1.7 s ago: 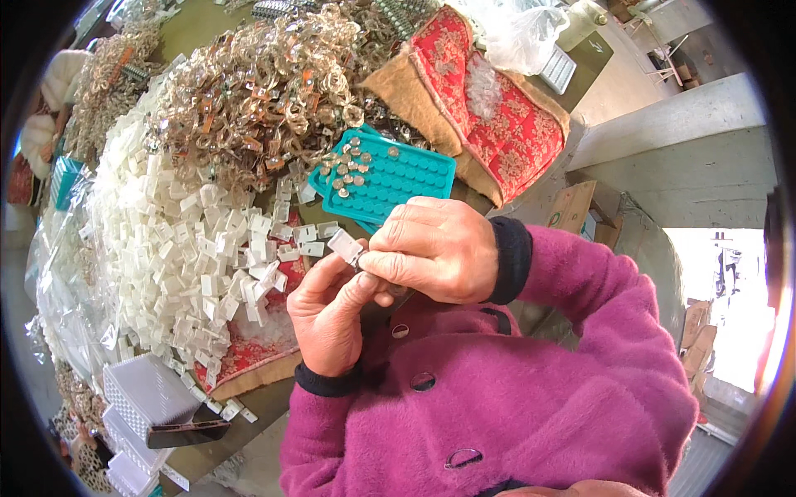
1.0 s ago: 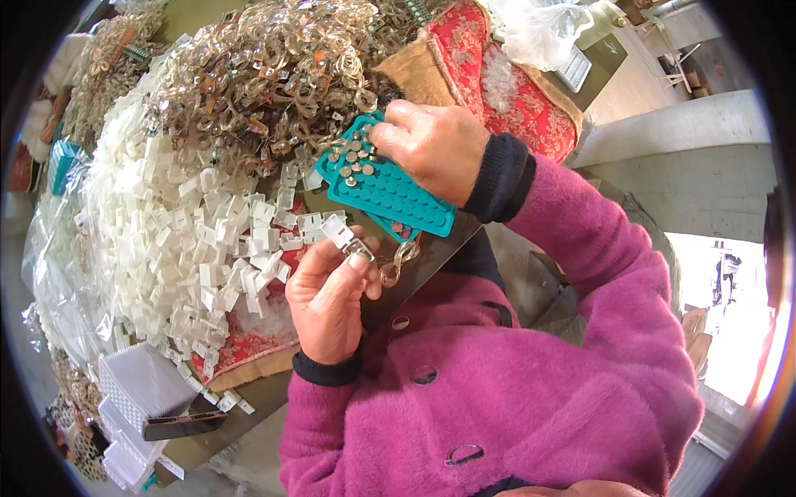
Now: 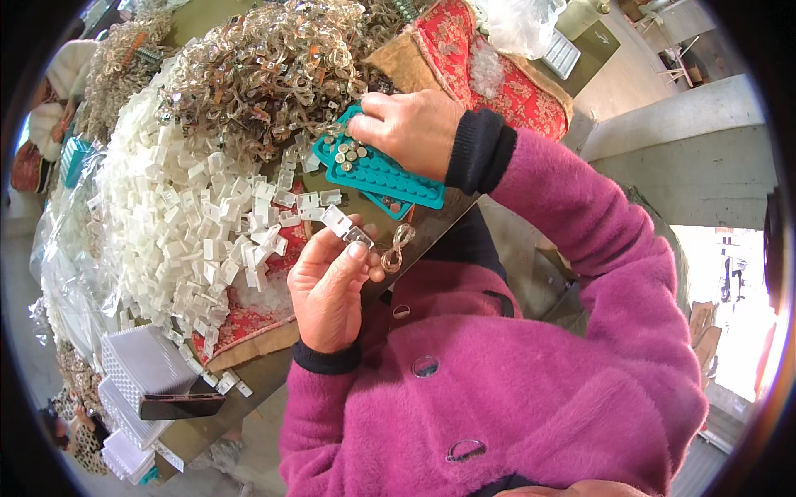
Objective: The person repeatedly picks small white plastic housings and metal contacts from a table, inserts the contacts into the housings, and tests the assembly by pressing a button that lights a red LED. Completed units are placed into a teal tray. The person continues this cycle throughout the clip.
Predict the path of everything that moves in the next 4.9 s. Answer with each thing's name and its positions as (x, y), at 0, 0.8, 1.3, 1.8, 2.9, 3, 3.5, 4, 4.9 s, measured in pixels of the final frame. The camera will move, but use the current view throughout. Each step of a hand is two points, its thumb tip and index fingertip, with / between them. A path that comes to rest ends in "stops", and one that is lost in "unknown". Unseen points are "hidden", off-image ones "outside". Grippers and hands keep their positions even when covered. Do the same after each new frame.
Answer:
white plastic hinged housing: (347, 230) (349, 222) (351, 234) (347, 248) (337, 297) (337, 295) (345, 296) (364, 297) (315, 306)
clear amber LED ornament: (397, 247) (398, 244) (395, 261) (392, 279) (395, 314) (403, 327) (406, 322) (410, 316) (379, 333)
left hand: (356, 246)/(353, 217) (357, 241)/(354, 213) (371, 251)/(352, 225) (353, 265)/(357, 237) (356, 302)/(345, 279) (360, 304)/(348, 280) (348, 307)/(330, 277) (366, 308)/(355, 287) (346, 320)/(327, 305)
right hand: (373, 146)/(370, 133) (396, 149)/(385, 138) (374, 239)/(381, 240) (397, 247)/(382, 234) (369, 291)/(366, 290) (363, 293)/(363, 304) (366, 294)/(375, 305) (371, 296)/(378, 303) (338, 311)/(347, 314)

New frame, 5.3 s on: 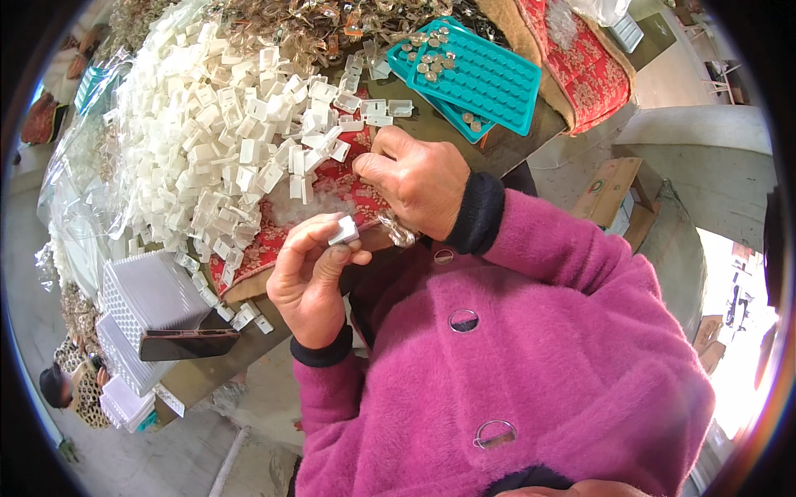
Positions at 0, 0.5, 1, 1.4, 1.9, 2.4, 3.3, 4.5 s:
white plastic hinged housing: (343, 230) (360, 222) (374, 216) (378, 215) (383, 212) hidden hidden hidden
clear amber LED ornament: (397, 230) (417, 246) (378, 275) (369, 277) (379, 279) hidden hidden hidden
white plastic hinged housing: (244, 317) (244, 317) (244, 317) (244, 317) (244, 317) (244, 317) (236, 318) (389, 193)
left hand: (344, 247)/(329, 222) (353, 236)/(332, 208) (351, 218)/(359, 190) (354, 213)/(368, 189) (365, 210)/(370, 184) (70, 192)/(60, 207) (236, 308)/(223, 297) (381, 196)/(376, 172)
right hand: (377, 181)/(364, 166) (385, 199)/(382, 189) (396, 199)/(398, 192) (402, 205)/(401, 198) (405, 207)/(400, 197) (390, 202)/(387, 192) (448, 46)/(452, 36) (419, 195)/(408, 169)

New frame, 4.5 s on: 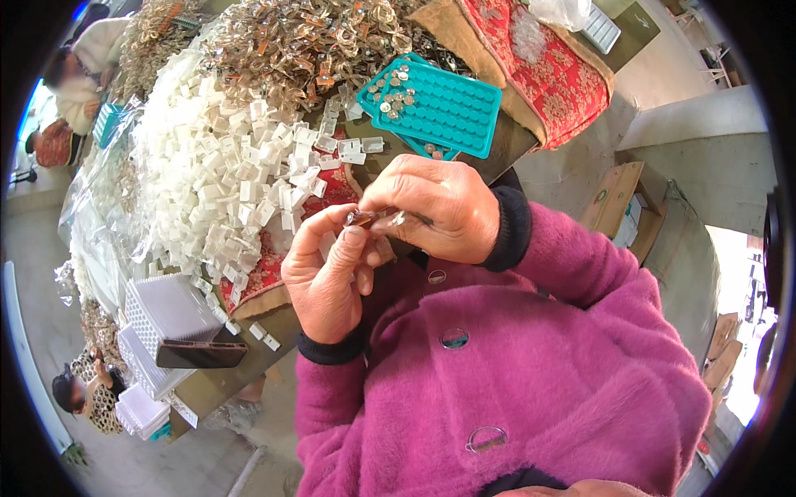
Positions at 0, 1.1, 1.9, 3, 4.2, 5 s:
white plastic hinged housing: (356, 224) (382, 228) (362, 247) (365, 237) (381, 198) (380, 170)
clear amber LED ornament: (398, 219) (405, 219) (399, 224) (428, 226) (446, 200) (429, 166)
left hand: (352, 226)/(349, 205) (374, 235)/(376, 217) (393, 249)/(362, 221) (380, 243)/(366, 212) (381, 205)/(389, 184) (391, 181)/(392, 161)
right hand: (385, 223)/(368, 202) (405, 226)/(394, 209) (408, 232)/(407, 221) (406, 236)/(402, 223) (441, 187)/(444, 158) (423, 102)/(419, 90)

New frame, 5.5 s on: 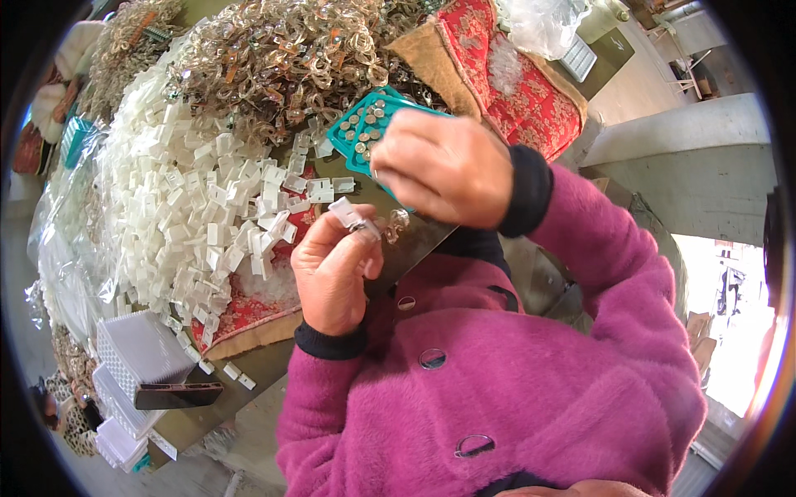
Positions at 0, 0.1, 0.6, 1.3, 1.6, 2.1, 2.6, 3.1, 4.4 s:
white plastic hinged housing: (352, 217) (361, 215) (370, 222) (368, 219) (375, 217) (359, 216) (349, 218) (342, 227) (356, 289)
clear amber LED ornament: (396, 225) (396, 229) (400, 249) (404, 251) (401, 246) (398, 237) (388, 231) (370, 215) hidden
left hand: (365, 233)/(364, 206) (374, 236)/(368, 204) (382, 251)/(376, 214) (383, 248)/(380, 212) (393, 250)/(388, 216) (357, 230)/(367, 208) (359, 235)/(357, 208) (361, 248)/(345, 211) (359, 305)/(337, 256)
right hand: (392, 176)/(387, 161) (399, 215)/(389, 201) (409, 235)/(396, 221) (398, 233)/(391, 218) (404, 236)/(387, 225) (383, 163)/(374, 149) (377, 162)/(374, 147) (378, 188)/(382, 178) (379, 291)/(387, 302)

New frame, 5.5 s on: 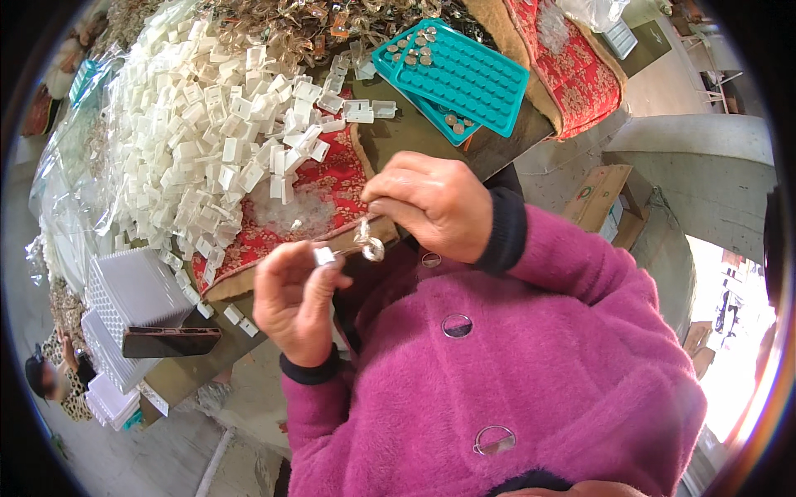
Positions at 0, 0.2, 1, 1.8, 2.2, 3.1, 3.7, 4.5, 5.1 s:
white plastic hinged housing: (325, 256) (305, 255) (340, 232) (360, 228) (368, 224) (376, 217) hidden hidden hidden
clear amber LED ornament: (368, 242) (343, 264) (381, 266) (338, 284) (342, 277) (355, 274) hidden hidden hidden
white plastic hinged housing: (241, 321) (241, 321) (241, 321) (241, 321) (241, 321) (241, 321) (241, 321) (227, 311) (400, 170)
left hand: (328, 264)/(308, 245) (308, 269)/(291, 251) (336, 245)/(316, 213) (343, 228)/(345, 209) (350, 220)/(355, 205) (348, 215)/(360, 204) (72, 169)/(66, 173) (221, 305)/(203, 293) (392, 170)/(390, 146)
right hand: (378, 211)/(370, 201) (356, 202)/(356, 193) (368, 231)/(365, 214) (391, 220)/(388, 208) (396, 214)/(386, 205) (391, 203)/(392, 193) (365, 194)/(365, 186) (364, 182)/(353, 154) (353, 35)/(343, 21)

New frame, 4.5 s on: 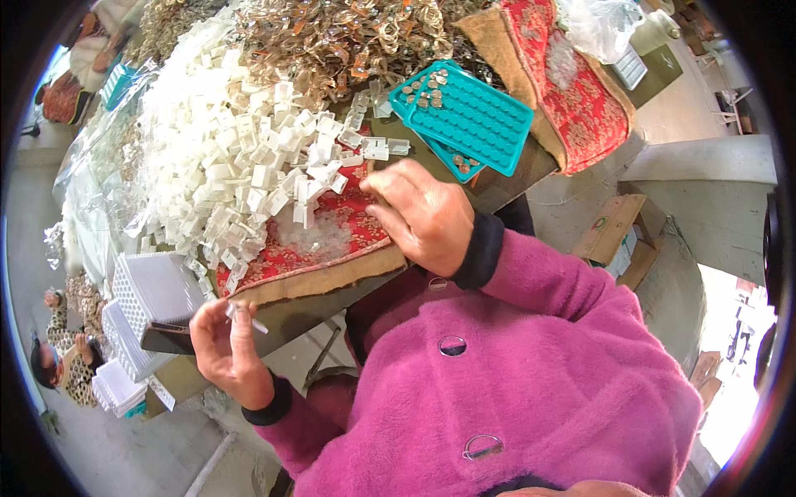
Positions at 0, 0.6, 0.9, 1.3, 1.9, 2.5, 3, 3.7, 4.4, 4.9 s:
white plastic hinged housing: (246, 318) (410, 205) (384, 204) (321, 235) (374, 280) (418, 314) (434, 336) (447, 325) (438, 283) (402, 280)
clear amber LED ornament: hidden hidden hidden hidden hidden (414, 287) (438, 306) (491, 287) (496, 271) (445, 260)
left hand: (241, 312)/(226, 299) (402, 205)/(402, 182) (377, 204)/(380, 184) (306, 225)/(301, 210) (384, 309)/(377, 299) (390, 319)/(384, 308) (409, 337)/(410, 321) (447, 328)/(439, 292) (450, 285)/(441, 261) (414, 277)/(403, 255)
right hand: (378, 213)/(369, 188) (371, 76)/(362, 61) (353, 58)/(349, 53) (297, 86)/(289, 69) (391, 302)/(378, 286) (416, 315)/(417, 301) (438, 337)/(434, 329) (474, 304)/(467, 296) (475, 280)/(483, 273) (440, 274)/(439, 270)

